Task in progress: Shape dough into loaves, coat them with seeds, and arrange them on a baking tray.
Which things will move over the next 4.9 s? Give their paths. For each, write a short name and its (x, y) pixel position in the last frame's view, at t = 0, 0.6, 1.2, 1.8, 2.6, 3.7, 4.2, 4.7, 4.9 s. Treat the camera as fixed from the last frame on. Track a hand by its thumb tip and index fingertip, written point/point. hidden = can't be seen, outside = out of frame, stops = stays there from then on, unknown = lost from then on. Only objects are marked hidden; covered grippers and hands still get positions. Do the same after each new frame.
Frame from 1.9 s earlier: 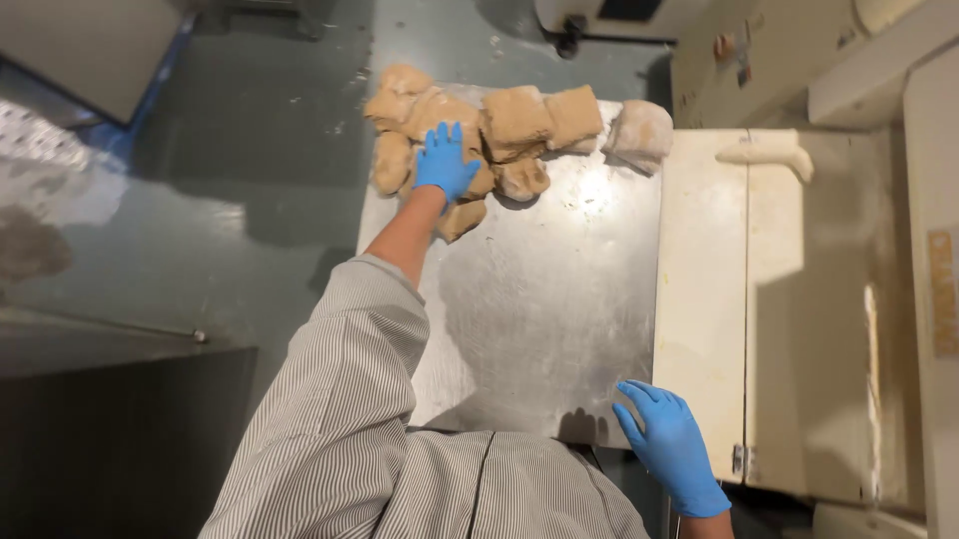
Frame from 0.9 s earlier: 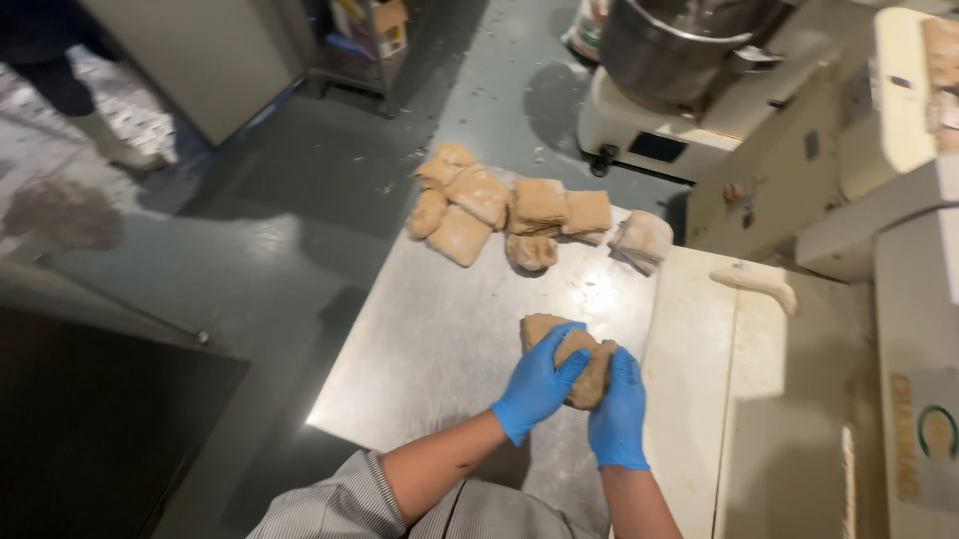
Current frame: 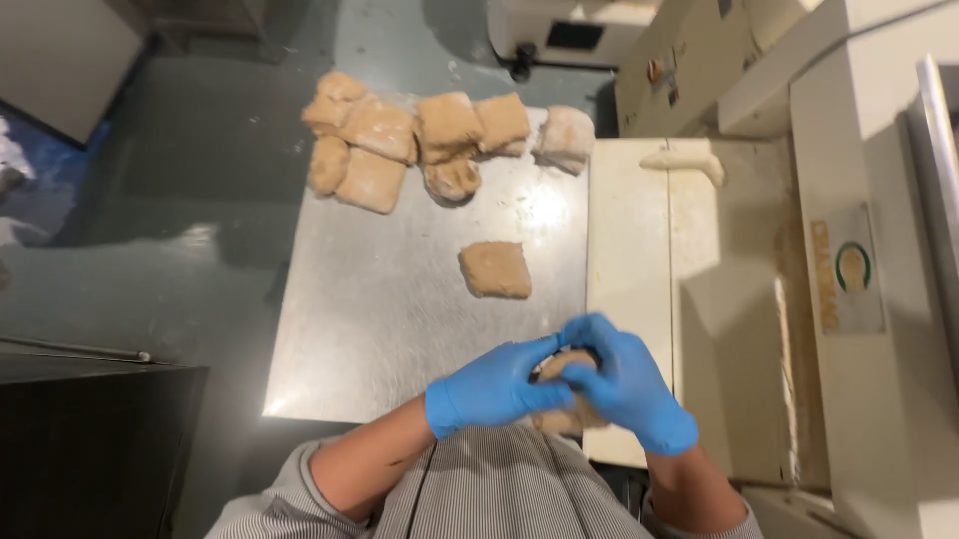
tan dough piece: (566, 392) (562, 307) (674, 319) (732, 171) hidden hidden hidden hidden hidden
tan dough piece: (496, 269) (496, 269) (496, 269) (413, 308) (574, 287) (544, 396) (526, 395) (523, 314) (543, 329)
left hand: (572, 392)/(581, 350) (544, 303)/(548, 294) (486, 296)/(470, 266) (368, 331)/(355, 319) (515, 302)/(538, 285) (448, 335)/(470, 335) (490, 324)/(463, 268) (512, 333)/(508, 314) (528, 344)/(518, 313)
right hand: (562, 359)/(567, 338) (555, 337)/(566, 323) (659, 306)/(650, 300) (736, 156)/(745, 137) (608, 309)/(615, 293) (690, 391)/(672, 385) (560, 318)/(540, 315) (586, 287)/(556, 270) (574, 311)/(565, 301)

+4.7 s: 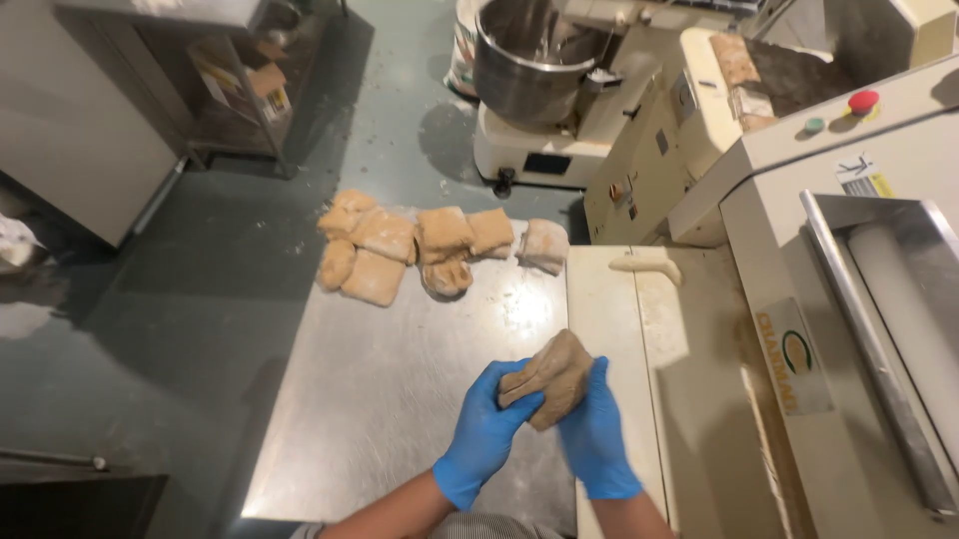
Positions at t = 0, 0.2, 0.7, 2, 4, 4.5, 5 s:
tan dough piece: (548, 379) (566, 395) (546, 429) (641, 378) stops
round lumpy dough piece: (445, 277) (445, 277) (445, 277) (590, 377) (693, 270) stops
floury square dough piece: (444, 229) (444, 229) (444, 229) (444, 229) (292, 235) (529, 363) (671, 454)
left hand: (536, 397)/(532, 377) (551, 408)/(542, 377) (549, 437)/(546, 419) (536, 391)/(533, 386) (284, 234)/(286, 224) (482, 364)/(485, 342) (626, 421)/(617, 401)
right hand: (607, 359)/(579, 340) (594, 381)/(585, 370) (532, 445)/(552, 395) (536, 399)/(552, 370) (662, 354)/(669, 331) (591, 373)/(550, 366) (694, 439)/(684, 416)

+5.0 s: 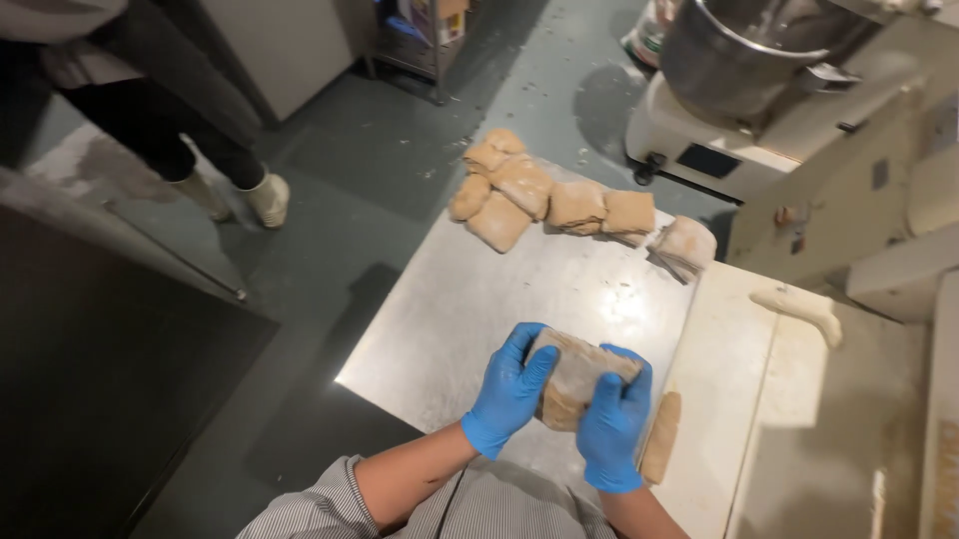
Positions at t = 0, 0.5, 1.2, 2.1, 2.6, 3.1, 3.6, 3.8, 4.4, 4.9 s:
tan dough piece: (571, 308) (571, 308) (571, 308) (571, 308) (571, 308) (571, 308) (601, 330) (571, 287) (465, 308) (466, 306)
floury square dough piece: (577, 377) (533, 452) (525, 334) (553, 381) (791, 303) hidden hidden hidden hidden hidden
left hand: (546, 345)/(546, 329) (502, 399)/(511, 394) (504, 345)/(514, 320) (538, 363)/(542, 345) (392, 317)/(395, 277) (362, 274)/(367, 250) (395, 278)/(404, 264) (422, 273)/(428, 259) (453, 327)/(459, 286) (467, 303)/(476, 298)
right hand: (608, 372)/(607, 352) (605, 492)/(576, 433) (577, 288)/(570, 252) (567, 387)/(597, 341) (799, 368)/(792, 348) (791, 260)/(791, 249) (589, 321)/(597, 332) (555, 294)/(574, 298) (459, 322)/(489, 293) (482, 279)/(511, 260)

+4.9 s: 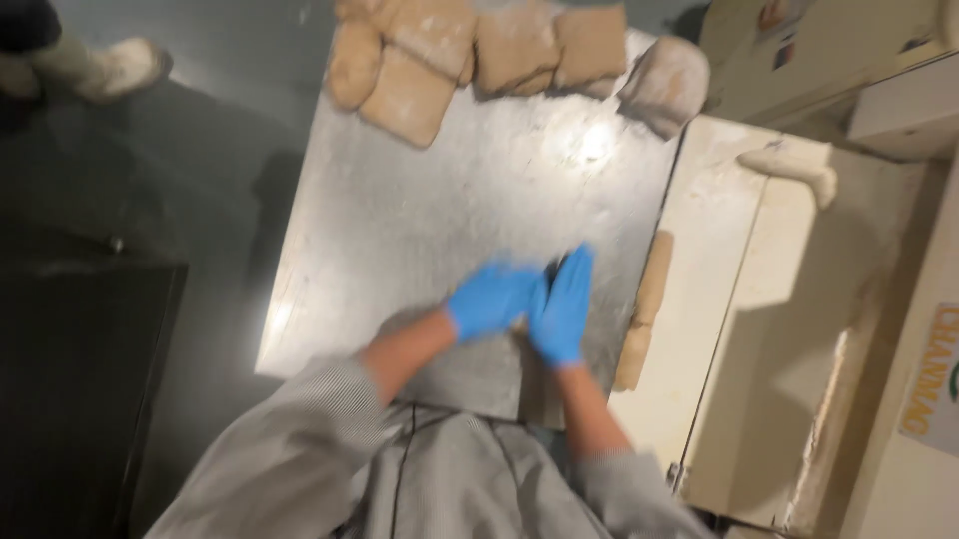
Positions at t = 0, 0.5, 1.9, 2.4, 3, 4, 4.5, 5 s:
tan dough piece: (524, 311) (516, 271) (506, 362) (518, 299) (593, 431) outside outside outside
left hand: (525, 307)/(534, 295) (513, 286)/(510, 210) (466, 411)/(498, 355) (499, 336)/(509, 263) (601, 414)/(623, 439) outside outside outside
right hand: (541, 279)/(576, 251) (542, 231)/(597, 209) (503, 369)/(525, 323) (612, 283)/(656, 249) outside outside outside outside

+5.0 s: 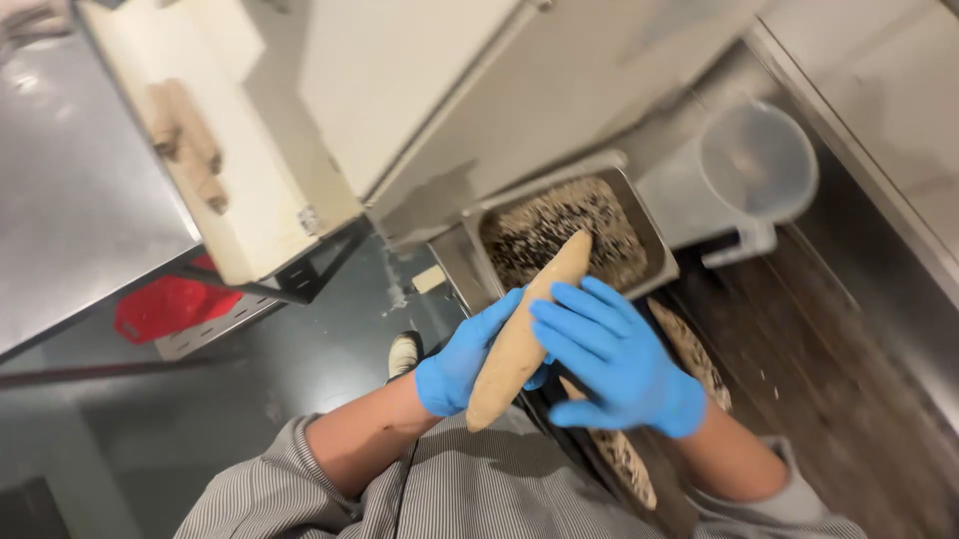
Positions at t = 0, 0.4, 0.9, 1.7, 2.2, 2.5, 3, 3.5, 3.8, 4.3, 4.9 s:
tan dough piece: (527, 329) (542, 323) (595, 221) (656, 323) (848, 493) (800, 427) (780, 388) (780, 388) (780, 388) (780, 388) hidden
floury square dough piece: (195, 127) (195, 127) (195, 127) (195, 127) (195, 127) (195, 127) (195, 127) (195, 127) (158, 137) (193, 183) (51, 499)
left hand: (514, 291)/(558, 316) (542, 280)/(586, 307) (620, 204)/(624, 181) (707, 289)/(712, 331) (882, 506)/(828, 494) (792, 413)/(797, 407) (689, 477)/(692, 445) (267, 230)/(234, 199) (211, 173)/(188, 150) (145, 176)/(156, 160) (214, 419)/(232, 407)
right hand: (545, 415)/(539, 323) (519, 424)/(553, 323) (578, 414)/(619, 347) (713, 475)/(763, 456) (875, 536)/(900, 519) (825, 464)/(847, 450) (785, 436)/(827, 423) (624, 371)/(641, 349) (501, 403)/(518, 383) (461, 350)/(465, 334) (298, 385)/(286, 400)

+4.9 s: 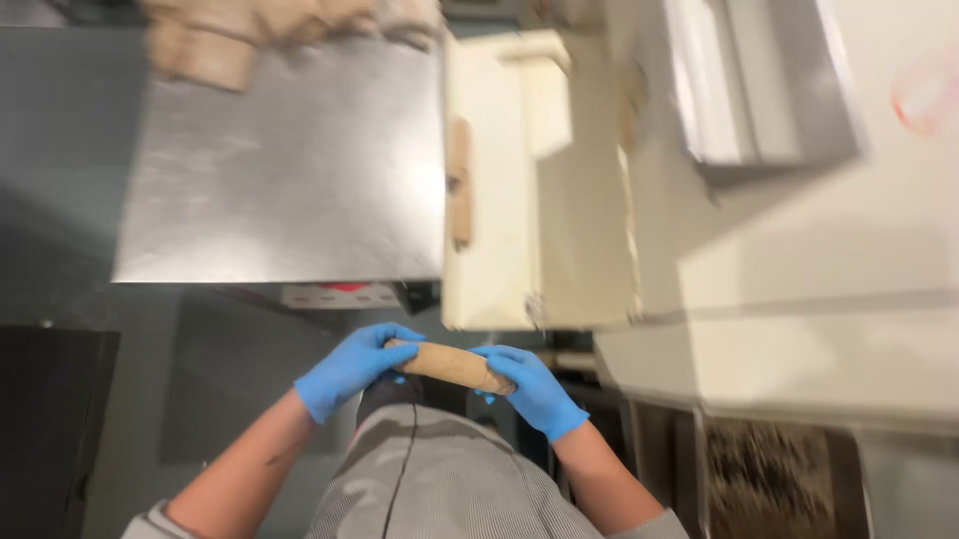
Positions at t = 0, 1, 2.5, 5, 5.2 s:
floury square dough piece: (450, 365) (317, 193) (313, 223) (579, 392) (604, 391)
left hand: (413, 347)/(420, 344) (319, 162)/(282, 139) (332, 289)/(341, 247) (560, 365)/(588, 377) (589, 361)/(618, 358)
right hand: (491, 357)/(470, 364) (346, 161)/(367, 130) (343, 273)/(341, 228) unknown

